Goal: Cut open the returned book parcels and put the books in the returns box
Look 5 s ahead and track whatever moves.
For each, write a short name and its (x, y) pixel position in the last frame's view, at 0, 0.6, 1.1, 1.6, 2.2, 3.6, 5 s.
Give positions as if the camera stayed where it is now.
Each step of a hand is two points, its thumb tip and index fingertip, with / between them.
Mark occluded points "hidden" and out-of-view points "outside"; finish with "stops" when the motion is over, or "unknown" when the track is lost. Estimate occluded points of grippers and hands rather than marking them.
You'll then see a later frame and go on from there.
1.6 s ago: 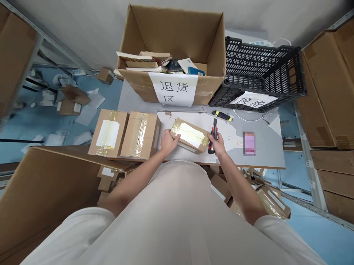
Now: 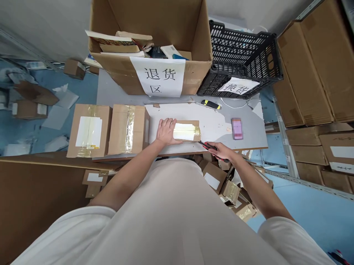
red and black utility knife: (211, 148) (211, 131) (213, 137) (215, 144) stops
white foam wrapping sheet: hidden hidden hidden hidden (182, 126) (182, 126) (174, 129)
left hand: (181, 141)/(177, 120) (179, 145)/(180, 133) (184, 150)/(180, 137) (184, 154)/(181, 137) (181, 149)/(180, 136) (179, 137)/(173, 129) (169, 145)/(165, 115)
right hand: (209, 152)/(205, 144) (209, 138)/(209, 130) (195, 132)/(196, 117) (190, 116)/(190, 118) (192, 111)/(192, 105) (196, 130)/(195, 131) (190, 125)/(187, 124)

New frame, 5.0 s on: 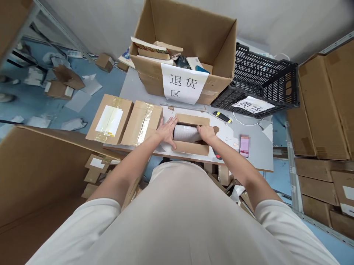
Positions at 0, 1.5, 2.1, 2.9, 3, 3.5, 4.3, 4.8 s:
small taped cardboard parcel: (191, 135) (241, 152) stops
yellow and blue cartoon book: hidden (196, 104) (197, 115) (221, 125) (222, 127) (217, 123) (204, 129) (201, 122)
white foam wrapping sheet: (186, 133) (194, 94) (200, 104) (169, 107) (157, 106) (171, 123) (169, 117) (169, 117)
left hand: (176, 147)/(178, 119) (185, 100)/(183, 95) (185, 110)/(185, 113) (145, 111)/(147, 98) (141, 117)/(143, 100) (177, 143)/(175, 128) (176, 138)/(178, 135) (177, 132)/(191, 132)
right hand: (200, 133)/(197, 131) (232, 134)/(229, 128) (206, 125)/(202, 123) (227, 134)/(228, 126) (229, 135)/(230, 128) (226, 132)/(226, 122) (246, 106)/(233, 102) (227, 109)/(223, 104)

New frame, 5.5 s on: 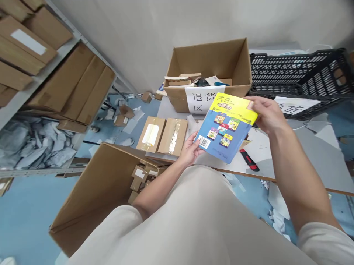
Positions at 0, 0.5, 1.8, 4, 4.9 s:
small taped cardboard parcel: (248, 136) (248, 136) (248, 136) outside hidden
yellow and blue cartoon book: (226, 127) (213, 124) (192, 74) hidden (194, 76)
white foam wrapping sheet: (192, 125) (192, 125) (193, 131) (322, 228) hidden
left hand: (200, 140)/(199, 132) (192, 137)/(206, 138) (194, 151)/(194, 142) (315, 251)/(305, 232) (163, 150)/(163, 151)
right hand: (251, 103)/(243, 100) (232, 107)/(231, 106) (195, 67)/(197, 66) outside (189, 122)/(189, 117)

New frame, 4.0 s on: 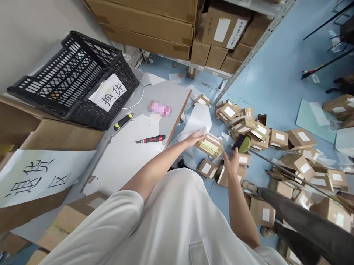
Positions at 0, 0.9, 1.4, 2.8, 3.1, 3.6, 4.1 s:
larger taped cardboard parcel: (75, 219) (93, 223) (100, 209) (120, 167) (120, 166) (124, 164) (123, 167)
left hand: (205, 136)/(201, 130) outside/(91, 259) (75, 250)/(76, 251) (100, 197)/(95, 194) (107, 202)/(103, 191) (122, 192)/(119, 187) (95, 199)/(104, 203)
right hand: (224, 153)/(236, 146) (54, 213)/(57, 204) (78, 194)/(85, 189) unknown

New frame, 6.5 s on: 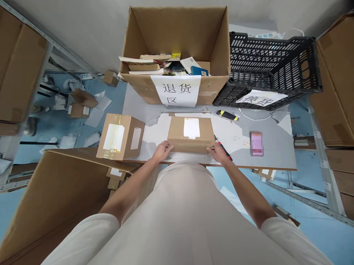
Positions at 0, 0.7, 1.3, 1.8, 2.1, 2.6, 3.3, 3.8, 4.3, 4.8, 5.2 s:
red and black utility knife: (225, 150) (220, 146) (187, 137) (186, 136) (185, 134) (189, 134) (232, 141) (222, 149) (223, 146) (225, 149) (218, 151)
larger taped cardboard parcel: (191, 135) (190, 137) (191, 137) (191, 136) (191, 135) (191, 135) (190, 135) (193, 136) (193, 133) (192, 124) (190, 130)
left hand: (173, 147)/(173, 146) (172, 135)/(171, 141) (180, 151)/(183, 144) (179, 149)/(182, 143) (180, 148)/(182, 143) (179, 148)/(182, 142) (184, 149)/(184, 136) (185, 151)/(185, 125) (186, 147)/(185, 123) (189, 139)/(178, 119) (177, 141)/(176, 134)
right hand: (206, 148)/(205, 144) (220, 152)/(223, 146) (195, 140)/(181, 135) (195, 138)/(180, 135) (193, 137)/(179, 134) (197, 136)/(184, 134) (235, 147)/(232, 136) (222, 149)/(221, 139) (226, 151)/(221, 140) (224, 148)/(225, 141) unknown

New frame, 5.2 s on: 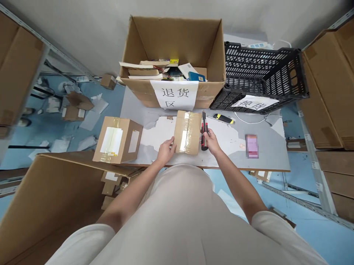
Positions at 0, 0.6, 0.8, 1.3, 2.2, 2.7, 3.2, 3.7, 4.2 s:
red and black utility knife: (215, 153) (203, 156) (209, 149) (217, 131) (217, 149) (224, 150) (213, 142) (210, 132) (209, 147)
left hand: (175, 144)/(175, 137) (183, 119)/(181, 111) (175, 120)/(174, 115) (169, 142)/(166, 131) (183, 150)/(179, 126) (179, 151)/(168, 126) (171, 145)/(170, 141) (171, 133)/(169, 137) (171, 151)/(170, 146)

